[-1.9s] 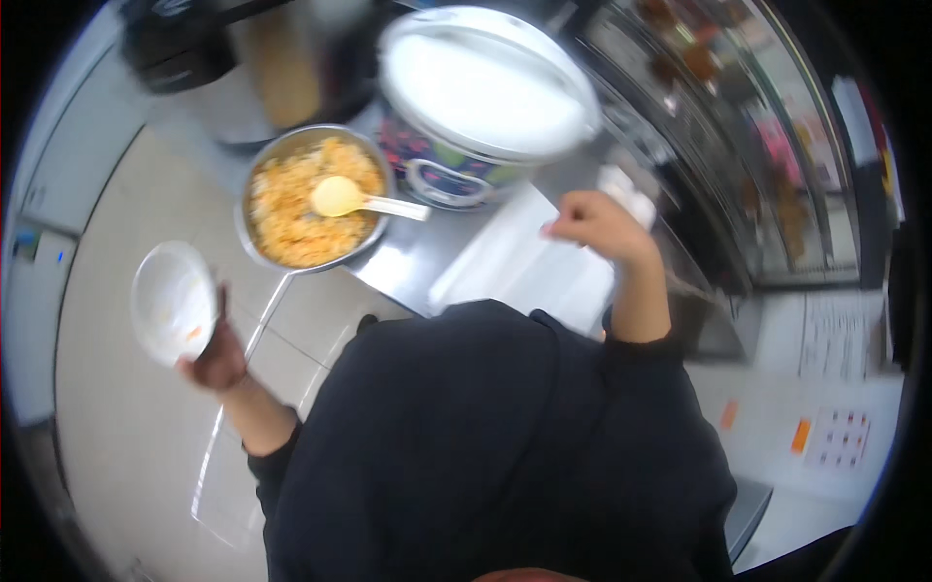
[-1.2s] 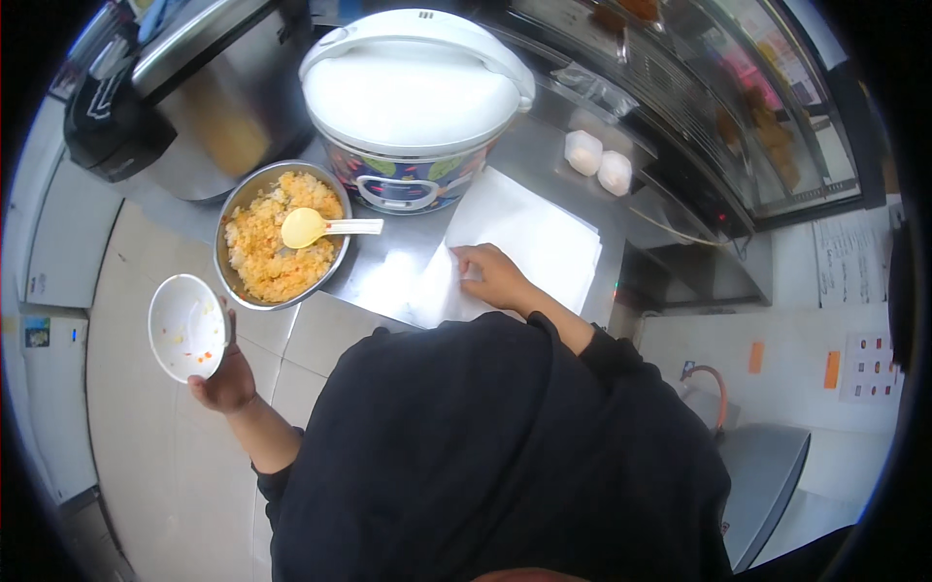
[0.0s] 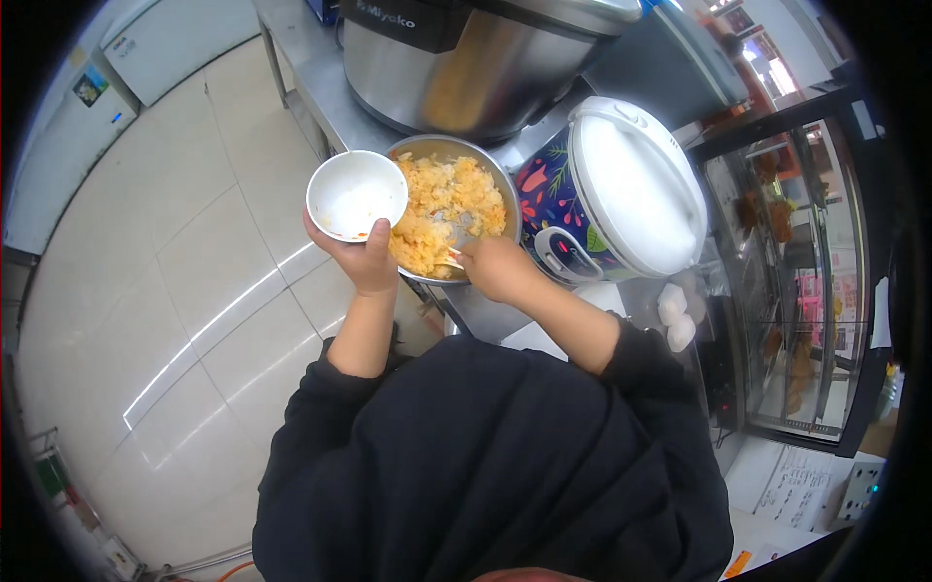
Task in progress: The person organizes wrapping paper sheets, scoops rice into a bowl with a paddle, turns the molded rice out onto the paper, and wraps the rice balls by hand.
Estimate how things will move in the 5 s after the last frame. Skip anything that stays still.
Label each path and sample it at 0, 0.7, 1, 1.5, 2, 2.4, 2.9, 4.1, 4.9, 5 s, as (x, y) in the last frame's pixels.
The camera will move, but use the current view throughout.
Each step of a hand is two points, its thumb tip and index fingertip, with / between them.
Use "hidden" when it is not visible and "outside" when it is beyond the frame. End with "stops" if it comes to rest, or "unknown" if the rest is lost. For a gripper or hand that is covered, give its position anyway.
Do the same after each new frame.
small white bowl: (357, 196) (408, 195) (417, 186) (357, 192) (354, 197) (356, 202) (353, 191) (418, 175) (360, 186) (358, 188)
plastic rice paddle: (441, 253) (480, 196) (476, 163) (492, 176) (472, 194) (454, 230) (458, 225) (446, 183) (444, 249) (433, 248)
left hand: (382, 219)/(310, 202) (415, 199)/(377, 157) (399, 188)/(391, 161) (376, 210)/(320, 176) (355, 225)/(307, 197) (362, 230)/(308, 203) (353, 211)/(301, 189) (409, 192)/(379, 141) (362, 204)/(315, 178) (359, 208)/(313, 179)
right hand: (465, 259)/(470, 264) (521, 218)/(514, 212) (532, 202)/(533, 185) (529, 201)/(532, 200) (502, 229)/(504, 219) (484, 256)/(482, 245) (482, 245)/(485, 235) (503, 203)/(504, 200) (481, 250)/(478, 248) (469, 252)/(466, 251)

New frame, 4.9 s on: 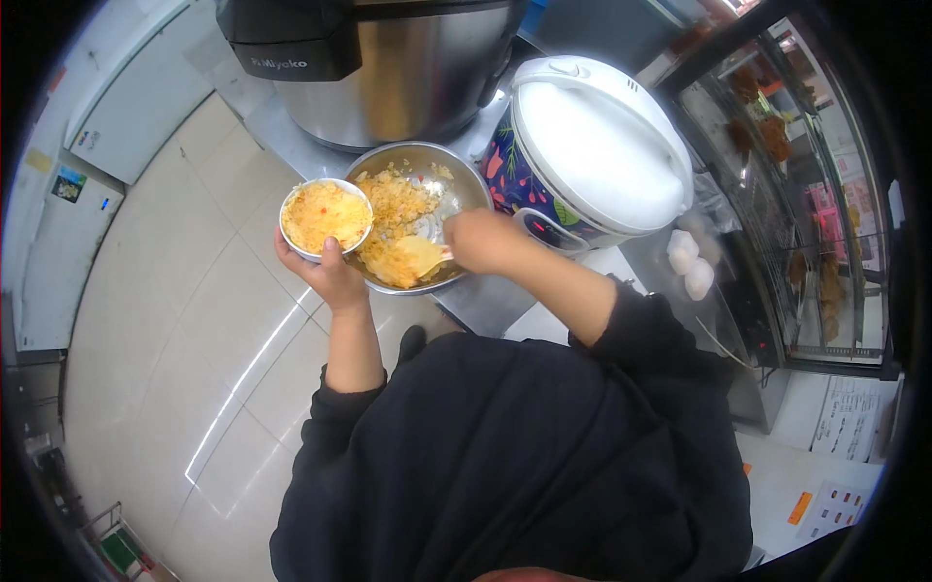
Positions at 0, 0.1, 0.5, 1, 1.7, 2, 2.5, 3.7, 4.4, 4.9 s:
small white bowl: (325, 220) (324, 222) (344, 210) (375, 193) (316, 218) (312, 223) (375, 197) (628, 328) (599, 342) (677, 306)
plastic rice paddle: (427, 255) (415, 257) (440, 183) (409, 197) (418, 257) (428, 234) (436, 171) (449, 236) stops
molded orange rice ball: (325, 217) (324, 219) (346, 206) (369, 192) (316, 216) (312, 219) (376, 198) (629, 326) (608, 340) (596, 347)
left hand: (329, 237)/(284, 224) (327, 242)/(282, 226) (332, 220)/(294, 201) (372, 221)/(339, 171) (325, 237)/(277, 225) (317, 241)/(265, 230) (362, 216)/(354, 177) (565, 363)/(590, 304) (505, 361)/(514, 355) (515, 367)/(518, 361)
right hand: (461, 247)/(459, 245) (451, 252)/(449, 251) (490, 210)/(485, 200) (479, 205)/(475, 195) (461, 248)/(461, 247) (475, 244)/(476, 241) (504, 208)/(501, 194) (662, 316)/(630, 292) (580, 358)/(607, 329) (704, 327)/(674, 299)

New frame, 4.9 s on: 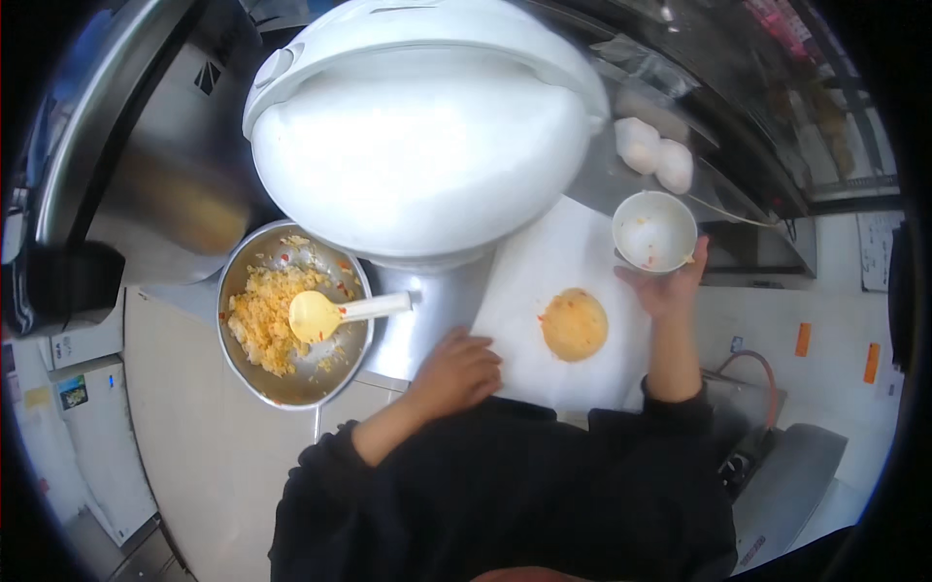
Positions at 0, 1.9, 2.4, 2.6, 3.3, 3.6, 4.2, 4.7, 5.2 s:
small white bowl: (654, 233) (605, 184) stops
white rice cooker lid: (422, 134) (404, 122) (463, 34) (464, 39) (419, 117) (407, 117) (422, 118) stops
left hand: (492, 383)/(491, 378) (492, 377)/(496, 371) (500, 373)/(502, 367) (502, 374)/(504, 369) (504, 373)/(504, 367) (500, 368)/(501, 363) (489, 388)/(497, 380) (485, 398)/(490, 394) (484, 398)/(490, 394)
right hand: (700, 238)/(649, 215) (413, 46)/(442, 6) outside outside (347, 34)/(408, 34) (379, 18)/outside (730, 307)/(728, 309) (700, 318)/(708, 313) (700, 304)/(705, 306)

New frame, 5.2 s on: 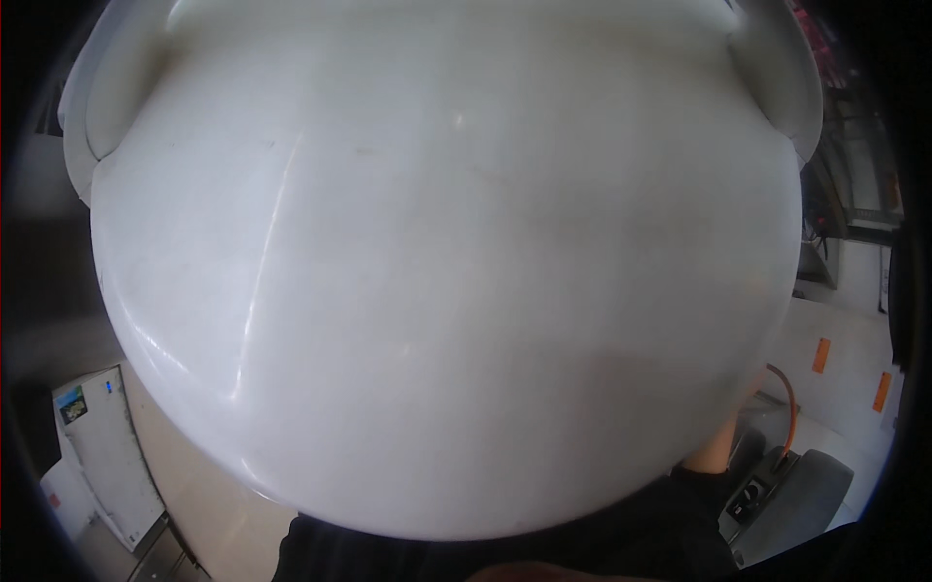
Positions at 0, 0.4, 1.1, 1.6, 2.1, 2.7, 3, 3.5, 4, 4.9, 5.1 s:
white wrapping paper sheet: hidden hidden (638, 450) (644, 473) (628, 426) (646, 450) (648, 465) (644, 462) (637, 443) (614, 402) (619, 408)
molded orange rice ball: (628, 390) (628, 390) (628, 390) (622, 441) (633, 436) (633, 436) (634, 438) (630, 438) (620, 421) (605, 390) (610, 393)
left hand: (514, 455)/(521, 450) (514, 448)/(520, 445) (540, 418)/(529, 408) (518, 442)/(520, 424) (548, 382)/(541, 371) (596, 431)/(623, 407) (604, 411)/(626, 409) (571, 417)/(607, 408) (547, 420)/(563, 407) (556, 346)/(565, 325) (558, 362)/(552, 355)
right hand: (744, 337)/(747, 338) (741, 344)/(739, 340) (606, 461)/(646, 411) (630, 470)/(635, 467) (649, 369)/(662, 343) (640, 400)/(639, 386) (623, 414)/(619, 406) (627, 410)/(623, 406) (625, 412)/(624, 407) (625, 372)/(621, 352) (624, 374)/(628, 355)

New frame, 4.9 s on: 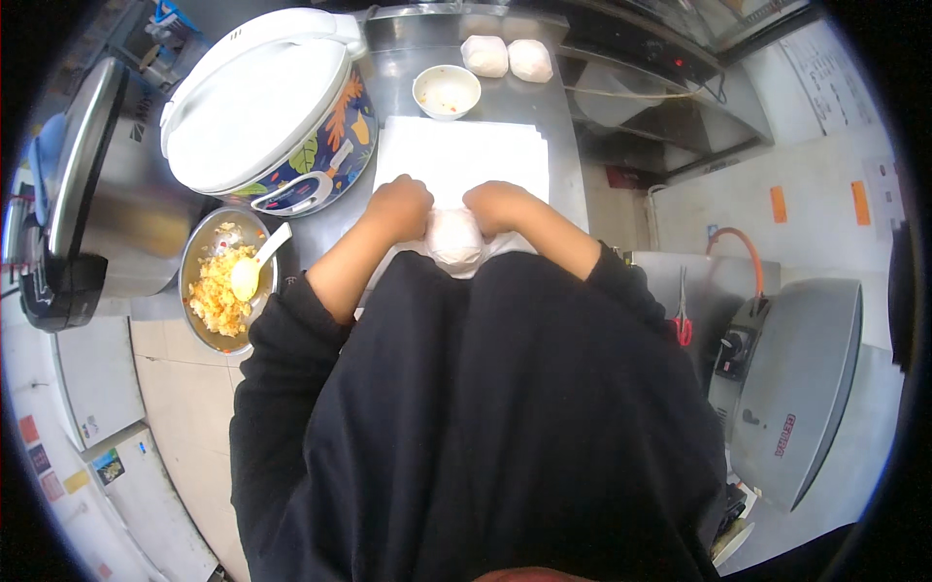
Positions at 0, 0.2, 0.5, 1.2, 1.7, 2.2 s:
white wrapping paper sheet: (454, 237) (457, 236) (462, 241) (434, 231) (438, 228) (506, 77)
molded orange rice ball: (454, 237) (455, 236) (459, 243) (430, 233) (438, 223) (508, 73)
left hand: (415, 223)/(419, 209) (420, 234)/(416, 233) (435, 263)/(432, 234) (416, 210)/(418, 215) (404, 216)/(425, 207) (411, 288)/(401, 276)
right hand: (492, 234)/(485, 222) (490, 235)/(489, 220) (492, 231)/(489, 224) (456, 235)/(442, 210) (427, 236)/(433, 187) (489, 63)/(523, 47)

